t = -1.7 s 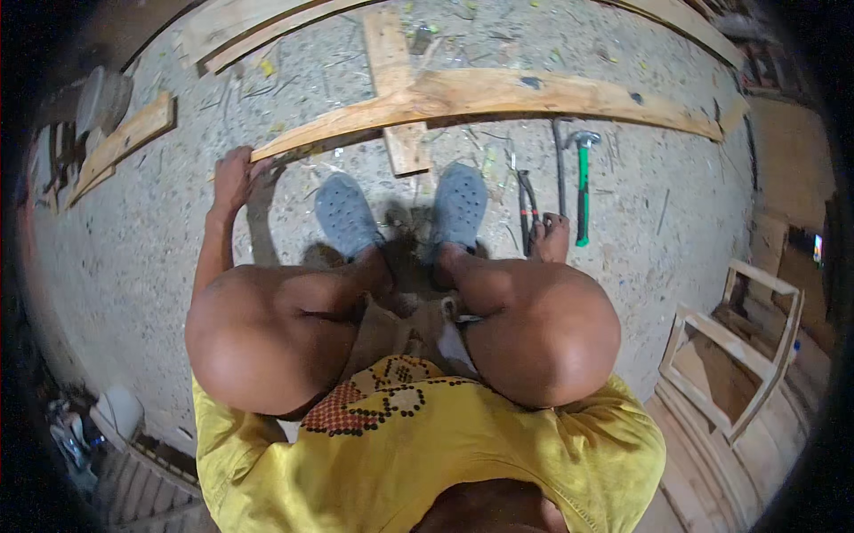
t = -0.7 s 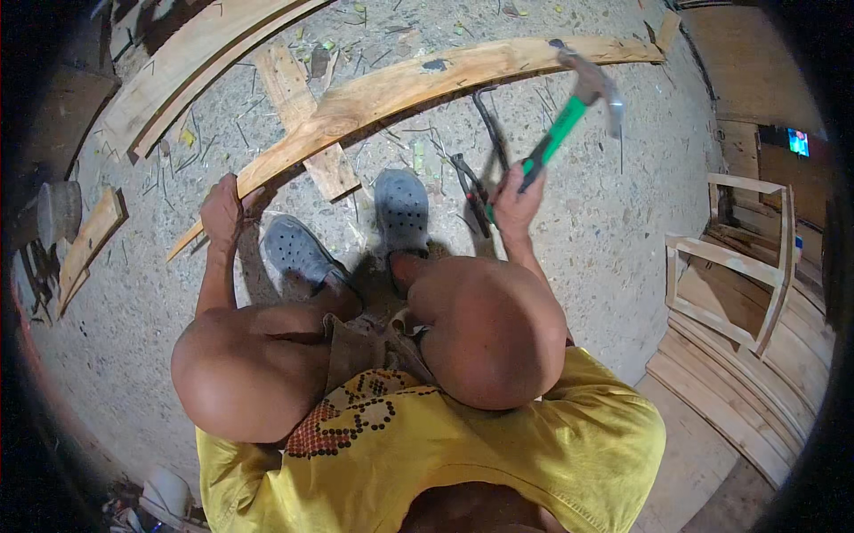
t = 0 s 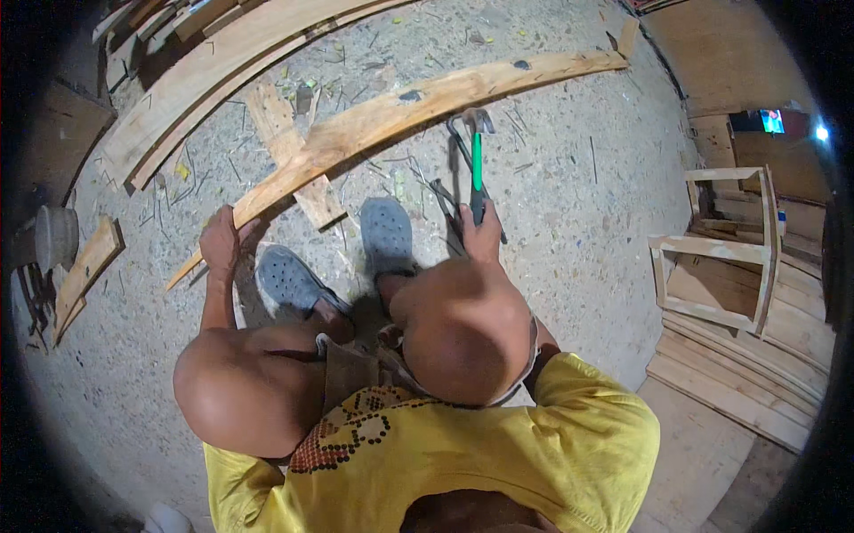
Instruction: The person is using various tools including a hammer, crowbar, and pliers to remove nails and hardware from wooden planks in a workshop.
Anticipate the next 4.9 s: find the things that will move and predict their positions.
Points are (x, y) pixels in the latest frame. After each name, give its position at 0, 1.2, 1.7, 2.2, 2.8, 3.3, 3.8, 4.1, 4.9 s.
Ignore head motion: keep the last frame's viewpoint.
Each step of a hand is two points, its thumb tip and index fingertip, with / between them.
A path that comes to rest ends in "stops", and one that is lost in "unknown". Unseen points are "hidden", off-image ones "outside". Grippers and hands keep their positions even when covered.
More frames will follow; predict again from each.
long wooden plank with end block: (374, 120) (362, 115) (354, 116) (347, 119) (355, 129) (367, 91) (343, 135) (320, 150) (318, 149)
green-handled claw hammer: (476, 163) (498, 217) (496, 220) (500, 223) (532, 232) (527, 241) stops
dark steel crowbar: (460, 147) (460, 147) (460, 147) (460, 147) (460, 147) (487, 192) (472, 166) (281, 280) (233, 322)
left hand: (253, 220)/(229, 217) (218, 233)/(201, 233) (201, 249)/(181, 229) (192, 243)/(171, 250) (202, 241)/(184, 247) (151, 251)/(134, 250) (203, 243)/(195, 242) (200, 247)/(190, 242) (202, 243)/(193, 235)
right hand: (465, 205)/(476, 204) (486, 214)/(503, 210) (469, 237)/(481, 230) (499, 233)/(507, 226) (495, 234)/(501, 223) (466, 215)/(468, 226) (567, 186)/(575, 172) (416, 254)/(423, 251) (328, 303)/(341, 304)

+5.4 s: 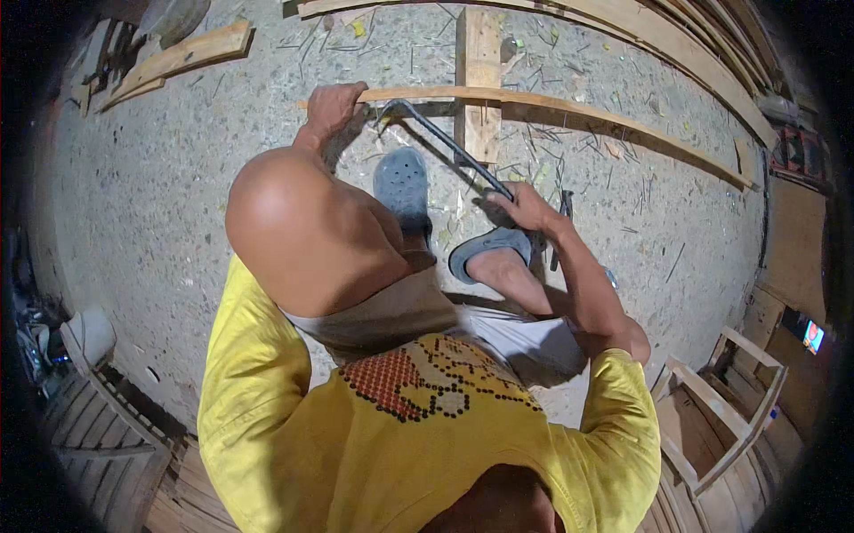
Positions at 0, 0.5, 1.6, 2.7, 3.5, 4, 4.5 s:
long wooden plank with end block: (514, 97) (520, 95) (607, 14) (579, 39) (523, 49) (433, 85) (339, 129)
dark steel crowbar: (454, 149) (499, 193) (623, 153) (645, 178) (618, 225) stops
left hand: (364, 98)/(363, 86) (354, 95)/(351, 88) outside outside unknown
right hand: (491, 191)/(499, 194) (538, 243)/(539, 259) (580, 233)/(579, 222) (615, 205)/(604, 206) (682, 143)/(658, 126) (488, 93)/(504, 95) (376, 202)/(371, 185)

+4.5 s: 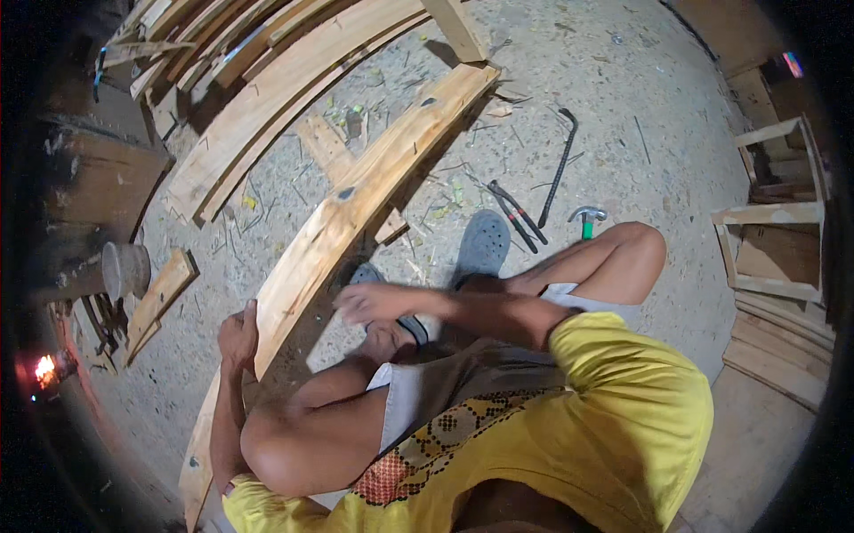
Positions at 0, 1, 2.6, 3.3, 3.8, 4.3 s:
long wooden plank with end block: (291, 282) (278, 316) (286, 323) (266, 307) (275, 302) (274, 309)
green-handled claw hammer: (587, 229) (587, 229) (609, 234) (485, 202) (415, 200) (452, 151)
left hand: (251, 301)/(249, 328) (309, 295)/(280, 249) (346, 273)/(306, 250) (324, 269)/(287, 240) stops
right hand: (349, 317)/(340, 306) (524, 213)/(530, 205) (635, 297)/(636, 284) (489, 220)/(490, 208) (436, 216)/(438, 204) (453, 177)/(457, 161)

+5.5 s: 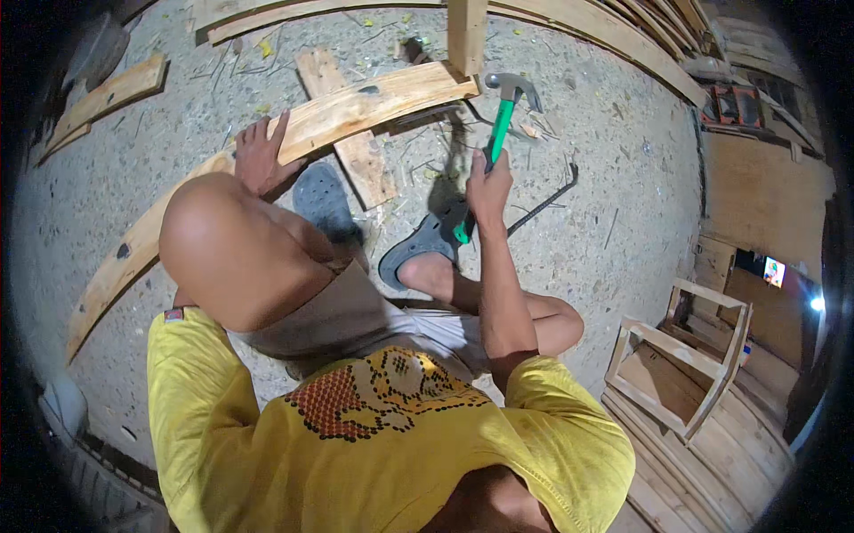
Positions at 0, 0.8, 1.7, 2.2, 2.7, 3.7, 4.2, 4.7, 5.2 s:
long wooden plank with end block: (227, 163) (218, 170) (220, 162) (214, 163) (199, 160) (235, 126) (236, 131) (237, 130) (206, 151)
green-handled claw hammer: (498, 140) (359, 153) (368, 179) (529, 206) (528, 216) (522, 212) (513, 208) stops
dark steel crowbar: (544, 205) (544, 205) (544, 205) (544, 205) (544, 205) (544, 205) (556, 205) (414, 174) (381, 162)
red and black pincer pliers: (491, 216) (491, 216) (491, 216) (491, 216) (495, 209) (485, 189) stops
left hand: (302, 160)/(289, 109) (306, 158)/(293, 107) (308, 157)/(295, 106) (262, 155)/(268, 118) (256, 140)/(255, 120) (245, 135)/(234, 118) (253, 137)/(240, 122) (258, 135)/(245, 116) (262, 136)/(248, 121)
right hand: (480, 153)/(485, 155) (358, 197)/(371, 188) (373, 202)/(385, 191) (525, 221)/(538, 217) (486, 223)/(501, 220) (510, 218)/(516, 222) (532, 208)/(530, 217) (425, 244)/(408, 245) (401, 228)/(385, 235)

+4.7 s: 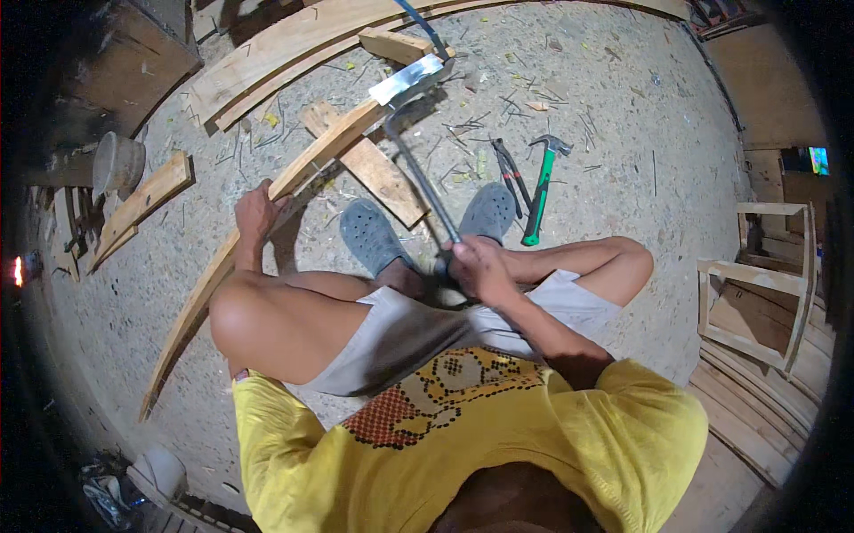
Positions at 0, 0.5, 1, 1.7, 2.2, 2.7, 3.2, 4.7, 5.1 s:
long wooden plank with end block: (267, 200) (246, 225) (245, 231) stops
dark steel crowbar: (423, 183) (388, 184) (373, 181) (326, 176) (432, 162) (458, 131) (400, 138) (428, 148) (357, 159)
right hand: (461, 243)/(447, 249) (435, 235)/(424, 246) (400, 237)/(397, 253) (302, 223)/(296, 237) (465, 211)/(466, 238) (501, 166)/(510, 193) (390, 184)/(385, 202) (457, 190)/(454, 218) (337, 196)/(325, 217)

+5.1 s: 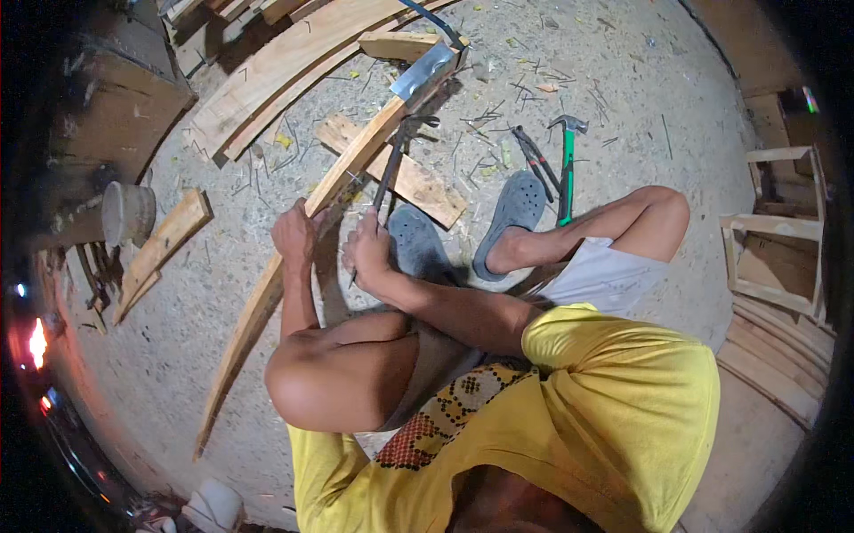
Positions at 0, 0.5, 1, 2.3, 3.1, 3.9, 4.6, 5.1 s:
long wooden plank with end block: (278, 263) (281, 257) (277, 260) (278, 264) (276, 263) (310, 223) (309, 261) (302, 256)
dark steel crowbar: (390, 171) (499, 118) (508, 118) (434, 216) (435, 172) (471, 109) (545, 167) (539, 164)
left hand: (325, 213)/(304, 209) (327, 213)/(301, 210) (322, 216)/(301, 214) (322, 211)/(303, 205) (321, 211)/(301, 199) (326, 221)/(309, 220) (341, 246)/(318, 212) (374, 222)/(329, 190)
right hand: (370, 210)/(361, 233) (528, 155)/(542, 179) (541, 149)/(553, 170) (489, 261)/(497, 257) (504, 191)/(502, 187) (529, 79)/(525, 73) (593, 193)/(598, 193) (596, 203)/(597, 204)

